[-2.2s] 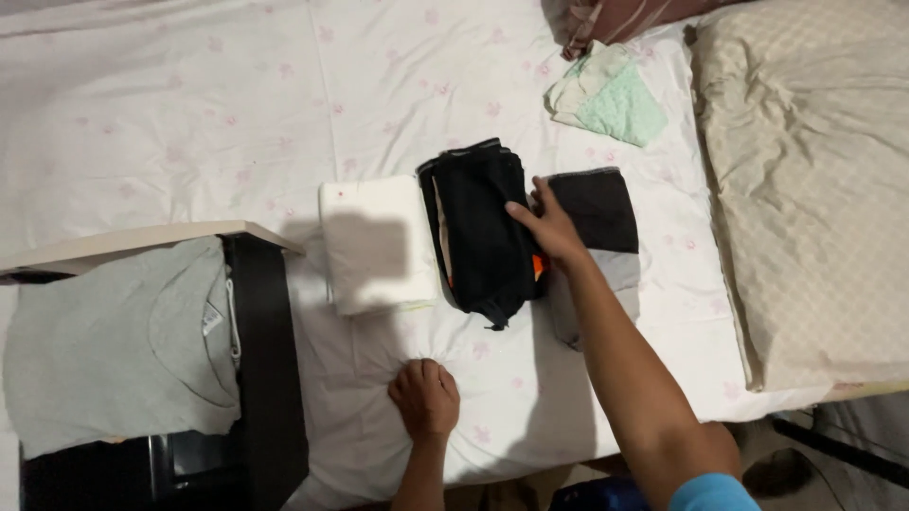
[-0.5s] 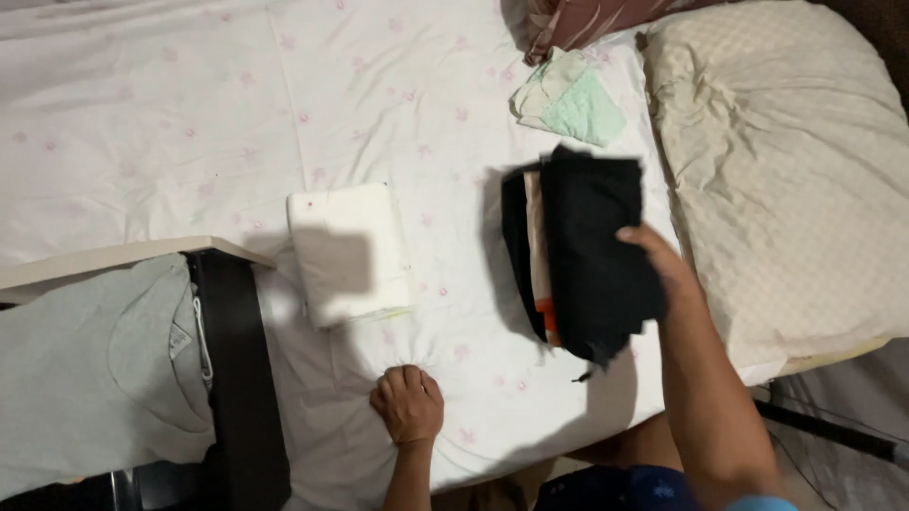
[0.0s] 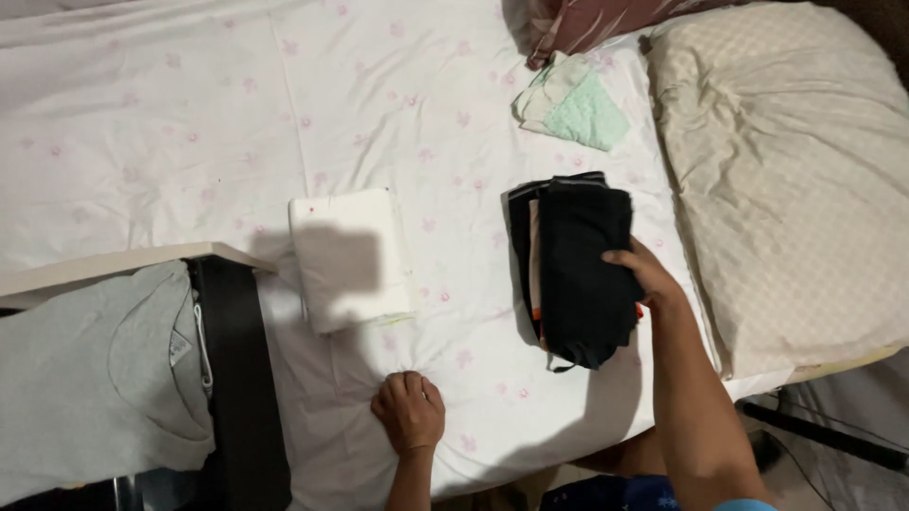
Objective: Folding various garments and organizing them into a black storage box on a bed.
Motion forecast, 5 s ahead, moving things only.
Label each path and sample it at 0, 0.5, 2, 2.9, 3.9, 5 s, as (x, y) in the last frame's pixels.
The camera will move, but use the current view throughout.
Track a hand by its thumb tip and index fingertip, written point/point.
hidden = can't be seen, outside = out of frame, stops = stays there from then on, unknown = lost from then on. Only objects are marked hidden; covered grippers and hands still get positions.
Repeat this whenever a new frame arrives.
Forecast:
folded black garment: (587, 274) (589, 270) (452, 257) (453, 247) stops
peach and orange underwear: (537, 270) (543, 271) (509, 281) stops
black shorts with gray stitching: (561, 185) (567, 182) (425, 170) (428, 163) stops
mint green and white cloths: (571, 104) (571, 104) (571, 104) (571, 104) (621, 231) (460, 453)
left hand: (423, 380)/(419, 385) (421, 379)/(419, 388) (425, 380)/(421, 386) (424, 379)/(421, 384) (420, 378)/(416, 387) (436, 497)/(436, 494)
right hand: (605, 256)/(597, 235) (606, 249)/(605, 222) (463, 235)/(473, 200) (575, 181)/(586, 168) (662, 250)/(672, 226) (504, 493)/(484, 470)

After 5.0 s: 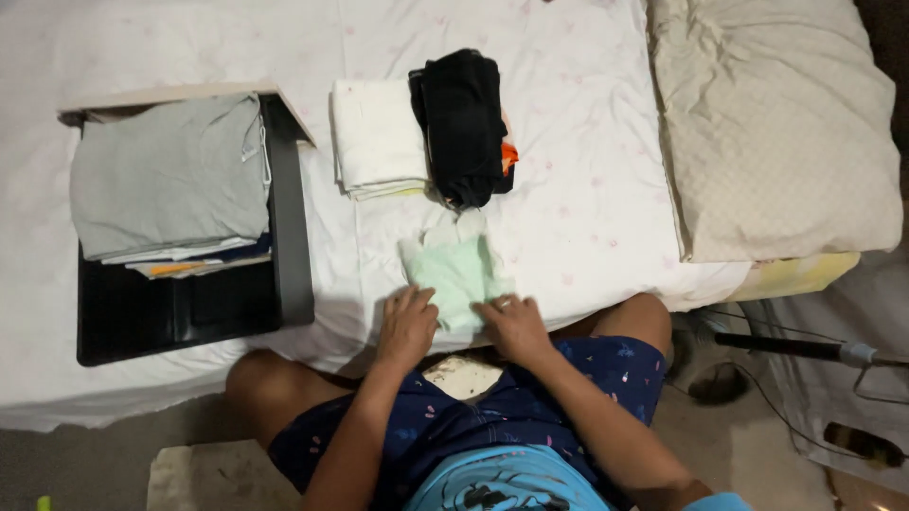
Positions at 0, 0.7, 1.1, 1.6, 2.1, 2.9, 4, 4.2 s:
mint green and white cloths: (456, 274) (458, 298) (457, 298) (411, 257) (371, 158) (386, 141) (380, 131) (380, 131)
left hand: (433, 320)/(433, 317) (444, 353)/(445, 345) (427, 342)/(434, 330) (351, 228)/(356, 231) (312, 125)/(315, 125) (342, 129)/(334, 143) (249, 337)/(241, 329) (260, 330)/(246, 336)
right hand: (489, 329)/(475, 306) (504, 341)/(489, 327) (498, 332)/(485, 322) (449, 221)/(440, 203) (393, 105)/(388, 98) (445, 135)/(449, 111) (533, 328)/(534, 307) (527, 331)/(526, 311)

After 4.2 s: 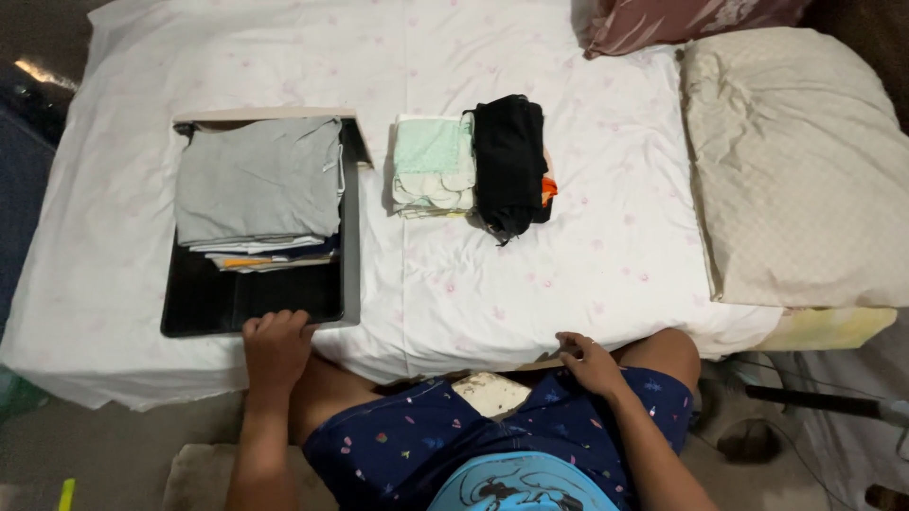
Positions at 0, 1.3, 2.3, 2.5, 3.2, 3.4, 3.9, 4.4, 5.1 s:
black storage box with folded shirts: (264, 227) (320, 223) (384, 256) (434, 279) (482, 282) stops
left hand: (315, 324)/(303, 327) (215, 162)/(213, 145) (246, 248)/(232, 252) (300, 315)/(285, 320) (433, 250)/(418, 220) (443, 239)/(418, 219) (447, 251)/(420, 225) (435, 241)/(400, 225) (439, 241)/(400, 223)
right hand: (560, 353)/(559, 334) (400, 287)/(443, 282) (510, 237)/(510, 233) (543, 219)/(530, 196) (482, 237)/(490, 199) (448, 257)/(438, 220) (446, 260)/(444, 222) (450, 350)/(440, 261) (456, 344)/(442, 264)

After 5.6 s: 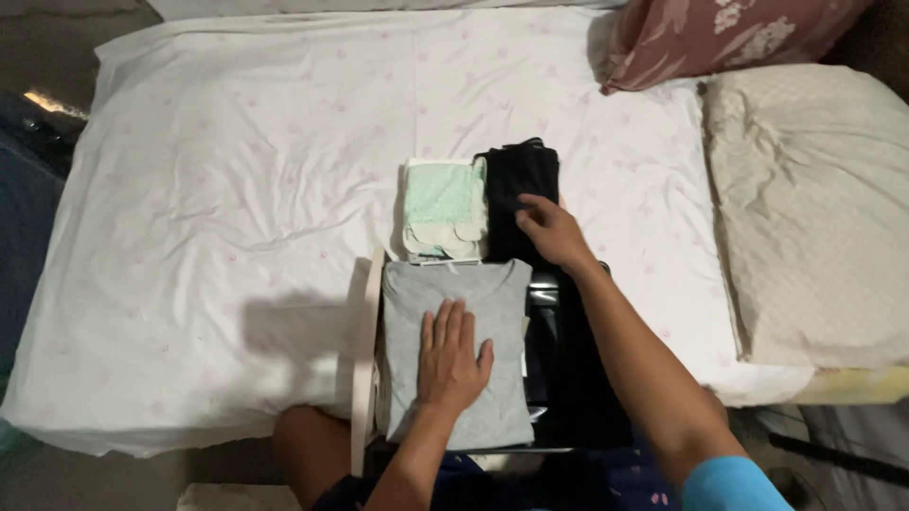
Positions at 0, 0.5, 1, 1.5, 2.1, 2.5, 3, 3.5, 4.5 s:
folded black garment: (523, 206) (523, 206) (518, 205) (521, 206) (520, 203) (535, 195) (602, 183) (615, 128) (629, 314)
left hand: (490, 340)/(471, 313) (486, 334)/(477, 338) (485, 337)/(478, 339) (482, 338)/(477, 342) (482, 339)/(476, 342) (482, 338)/(477, 341) (484, 338)/(476, 340) (483, 337)/(474, 340) (571, 416)/(602, 443)
right hand: (516, 217)/(520, 196) (508, 177)/(506, 163) (511, 177)/(544, 153) (517, 193)/(558, 194) (518, 192)/(545, 179) (545, 180)/(560, 174) (619, 187)/(640, 155) (648, 137)/(650, 124) (689, 321)/(665, 280)

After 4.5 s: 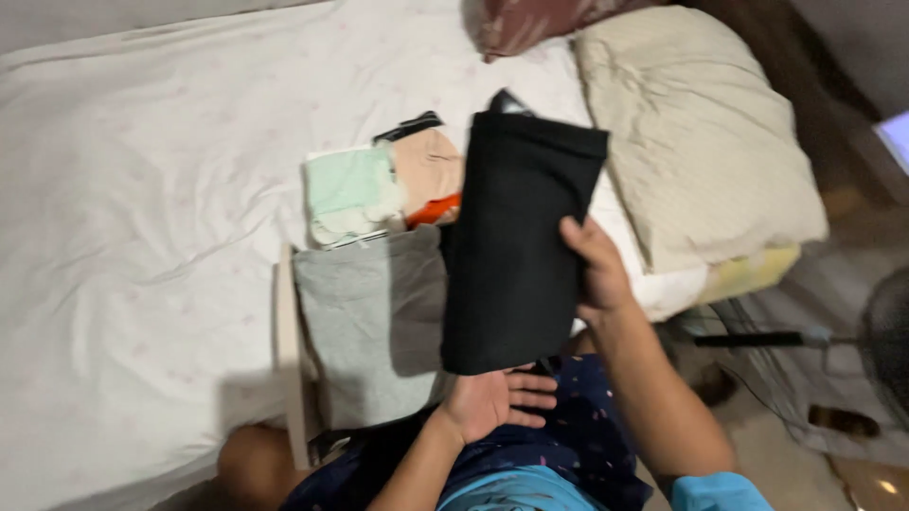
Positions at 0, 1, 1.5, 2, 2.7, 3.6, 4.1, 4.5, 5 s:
folded black garment: (521, 241) (484, 325) (496, 283) (486, 285) (487, 293) (484, 301) stops
peach and orange underwear: (429, 176) (429, 176) (429, 176) (429, 176) (429, 176) (429, 176) (429, 176) (429, 176) (428, 157)
left hand: (500, 354)/(534, 372) (428, 301)/(435, 289) (484, 219)/(453, 236) (465, 225)/(441, 251) (463, 262)/(439, 271) (409, 290)/(370, 272) (414, 289)/(370, 267) (419, 296)/(383, 273) (410, 299)/(382, 277)
right hand: (562, 228)/(543, 202) (503, 300)/(502, 264) (514, 254)/(530, 218) (510, 266)/(516, 229) (501, 298)/(505, 250) (458, 296)/(454, 259) (460, 299)/(453, 263) (510, 181)/(513, 170) (444, 160)/(459, 167)

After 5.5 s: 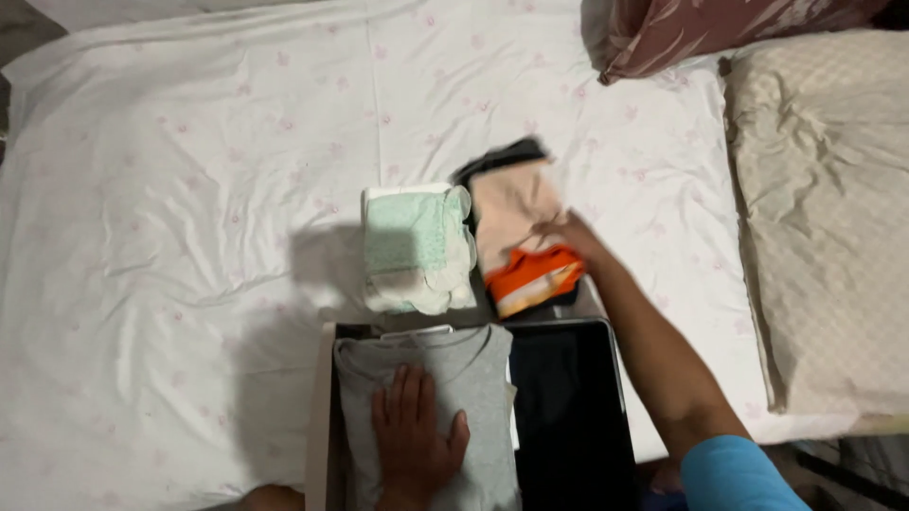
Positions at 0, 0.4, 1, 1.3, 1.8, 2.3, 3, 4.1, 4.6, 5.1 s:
peach and orange underwear: (523, 236) (671, 300) (665, 299) (669, 299) (667, 302) (665, 305) (670, 238) (526, 256) stops
black shorts with gray stitching: (501, 158) (654, 226) (647, 226) (647, 226) (647, 226) (647, 226) (647, 226) (654, 285) (683, 319) (618, 419)
left hand: (460, 413)/(430, 376) (459, 412)/(428, 378) (455, 414)/(428, 381) (457, 411)/(429, 377) (462, 390)/(438, 369) (443, 369)/(433, 372) (443, 365)/(434, 372) (441, 359)/(433, 364) (439, 357)/(435, 366) (490, 419)/(538, 426)
right hand: (530, 229)/(533, 219) (688, 302)/(676, 297) (685, 292)/(729, 276) (682, 308)/(727, 296) (689, 309)/(735, 277) (675, 306)/(696, 292) (677, 217)/(703, 178) (671, 290)/(696, 280) (716, 299)/(723, 272) (668, 391)/(673, 342)

